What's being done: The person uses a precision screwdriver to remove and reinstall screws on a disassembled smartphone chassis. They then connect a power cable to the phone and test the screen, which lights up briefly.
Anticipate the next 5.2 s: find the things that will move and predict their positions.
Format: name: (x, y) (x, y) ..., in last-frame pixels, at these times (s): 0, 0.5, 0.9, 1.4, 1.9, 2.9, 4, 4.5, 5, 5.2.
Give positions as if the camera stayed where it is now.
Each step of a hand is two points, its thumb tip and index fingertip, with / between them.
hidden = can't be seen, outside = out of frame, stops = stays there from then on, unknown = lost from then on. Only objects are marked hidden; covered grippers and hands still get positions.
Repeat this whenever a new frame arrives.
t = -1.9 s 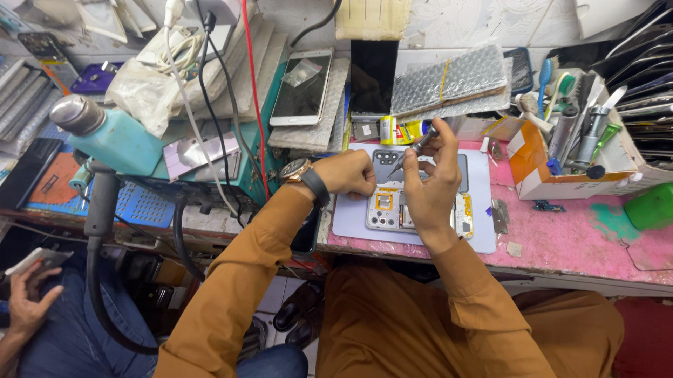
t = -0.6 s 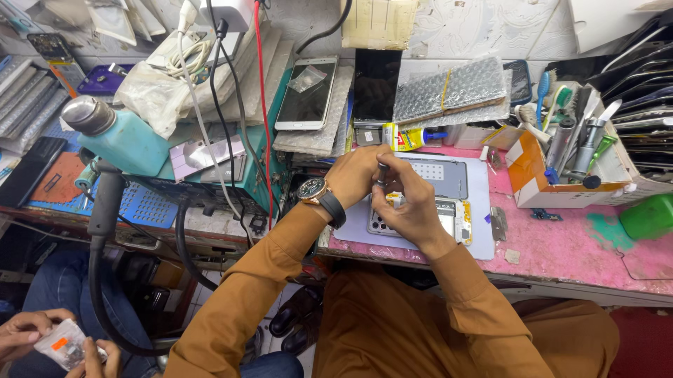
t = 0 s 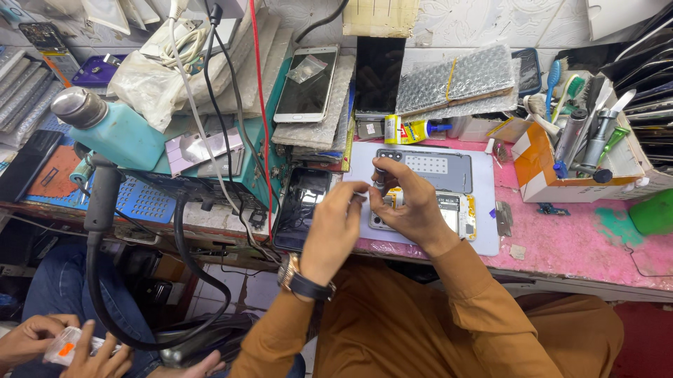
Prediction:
silver precision screwdriver: (379, 178) (370, 180) (371, 186) (373, 179) (369, 182) (387, 162) (428, 210) (435, 207) stops
left hand: (357, 192)/(364, 178) (363, 213)/(367, 204) (362, 212)/(367, 203) (364, 211)/(369, 202) (362, 211)/(367, 202) (361, 211)/(369, 201) (366, 217)/(368, 203) (370, 218)/(371, 205) (372, 218)/(374, 206) (393, 227)/(387, 211)
right hand: (370, 189)/(377, 160) (363, 190)/(374, 165) (379, 190)/(372, 160) (369, 186)/(374, 157) (373, 192)/(369, 163) (391, 168)/(398, 142) (426, 221)/(453, 194) (436, 217)/(466, 194) (436, 218)/(466, 196) (440, 217)/(473, 198)

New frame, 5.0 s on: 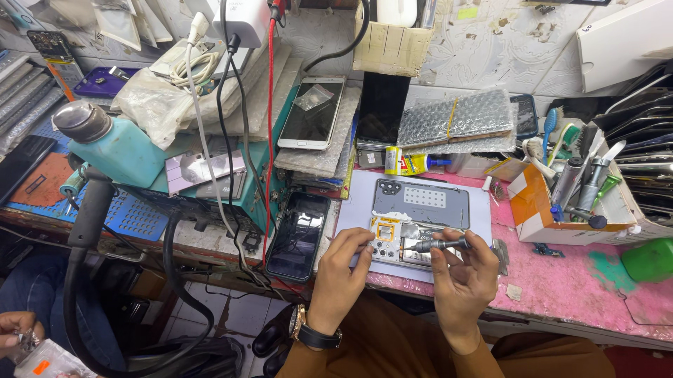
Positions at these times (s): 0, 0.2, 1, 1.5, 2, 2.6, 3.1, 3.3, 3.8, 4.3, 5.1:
silver precision screwdriver: (437, 245) (442, 243) (560, 275) (532, 250) (560, 278) stops
left hand: (372, 248)/(374, 236) (393, 258)/(388, 242) (400, 226)/(389, 203) (405, 271)/(385, 215) (399, 270)/(388, 216) (384, 258)/(407, 245) (389, 252)/(399, 238) (384, 253)/(395, 235) (388, 250)/(392, 231) (390, 248)/(389, 228) (386, 252)/(385, 233)
right hand: (435, 252)/(467, 232) (439, 251)/(472, 234) (557, 283)/(584, 265) (529, 270)/(542, 250) (468, 271)/(487, 238) (458, 270)/(499, 242) (472, 274)/(513, 249) (515, 273)/(524, 256) (508, 268)/(513, 251) (500, 267)/(509, 250) (502, 271)/(518, 258)

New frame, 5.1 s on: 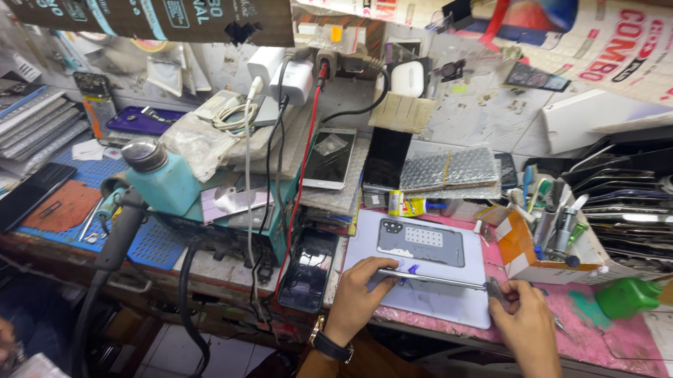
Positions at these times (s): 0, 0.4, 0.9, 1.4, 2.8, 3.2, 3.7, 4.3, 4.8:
smartphone with its back cover removed: (431, 281) (436, 279) (432, 277) (434, 275) (432, 279) (428, 283) (439, 288) (444, 294) (437, 290)
thin metal pry blade: (495, 291) (526, 282) (401, 265) hidden (494, 285) (502, 292) (512, 301) stops
left hand: (397, 278)/(396, 261) (397, 281)/(397, 265) (394, 276)/(395, 259) (391, 275)/(394, 257) (392, 284)/(401, 269) (396, 293)/(408, 285) (393, 286)/(380, 243) (416, 255)/(417, 245) (420, 245)/(423, 235)
right hand: (493, 302)/(507, 290) (525, 287)/(534, 283) (408, 270)/(408, 257) (399, 272)/(397, 258) (503, 272)/(504, 263) (447, 283)/(451, 263) (434, 285)/(439, 265) (456, 283)/(454, 278) (452, 284)/(444, 275)

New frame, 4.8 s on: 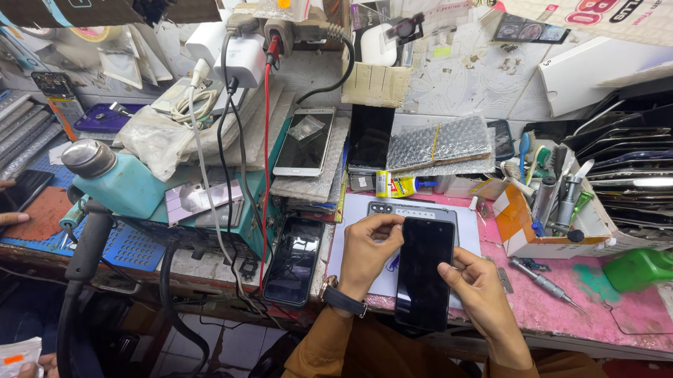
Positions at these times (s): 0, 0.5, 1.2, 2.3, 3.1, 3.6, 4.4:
smartphone with its back cover removed: (425, 273) (429, 277) (433, 279) (446, 263) (432, 283) (427, 277) (420, 268)
left hand: (401, 228)/(404, 217) (395, 231)/(404, 221) (393, 235)/(405, 224) (387, 219)/(393, 204) (396, 280)/(391, 266) (387, 277)/(385, 259) (381, 272)/(378, 255)
right hand: (439, 267)/(432, 257) (445, 264)/(435, 255) (449, 264)/(437, 254) (465, 257)/(457, 244) (432, 285)/(438, 268) (389, 279)/(389, 267) (380, 268)/(388, 254)

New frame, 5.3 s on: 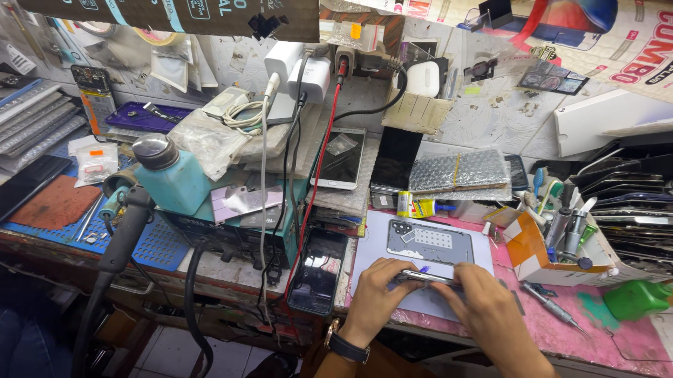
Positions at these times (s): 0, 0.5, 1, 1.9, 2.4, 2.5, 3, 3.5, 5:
smartphone with its back cover removed: (447, 281) (452, 281) (457, 283) (455, 279) (456, 279) (450, 277) (450, 271) (450, 270) (486, 267)
left hand: (419, 286)/(414, 268) (421, 283)/(418, 264) (420, 283)/(421, 264) (425, 284)/(422, 265) (422, 281)/(418, 264) (420, 280)/(420, 262) (429, 271)/(423, 258) (420, 271)/(411, 258) (449, 283)/(433, 249)
right hand: (440, 288)/(458, 276) (487, 301)/(500, 284) (493, 300)/(514, 288) (490, 294)/(510, 281) (490, 291)/(508, 285) (485, 290)/(501, 284) (477, 289)/(498, 279) (481, 289)/(500, 276) (497, 274)/(525, 263)

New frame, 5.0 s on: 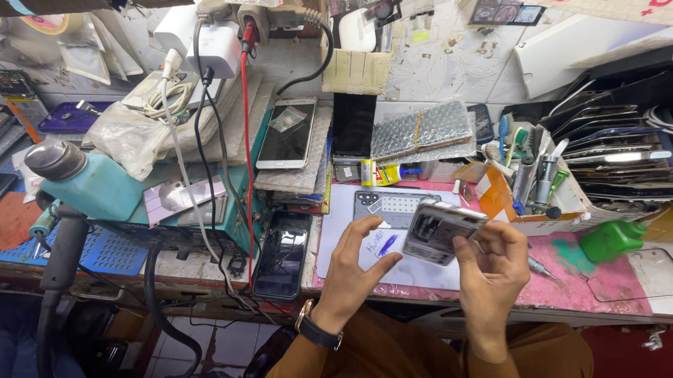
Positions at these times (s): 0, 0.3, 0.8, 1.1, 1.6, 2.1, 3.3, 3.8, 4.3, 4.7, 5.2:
smartphone with its back cover removed: (444, 233) (446, 246) (455, 260) (455, 256) (461, 241) (460, 241) (472, 235) (478, 239) (469, 220) (427, 220) (385, 227)
left hand: (404, 256)/(384, 222) (433, 261)/(440, 240) (448, 272)/(463, 249) (449, 267)/(460, 241) (458, 249)/(452, 226) (452, 242)/(436, 220) (453, 247)/(465, 221) (451, 253)/(471, 226) (452, 223)/(486, 185) (413, 217)/(426, 187) (363, 226)/(349, 204)
right hand: (456, 239)/(484, 224) (455, 259)/(476, 244) (465, 268)/(489, 261) (464, 263)/(487, 255) (468, 251)/(481, 251) (470, 251)/(501, 242) (480, 247)/(495, 223) (475, 245)/(487, 214) (476, 224)/(504, 202) (442, 239)/(456, 223) (422, 244)/(432, 226)

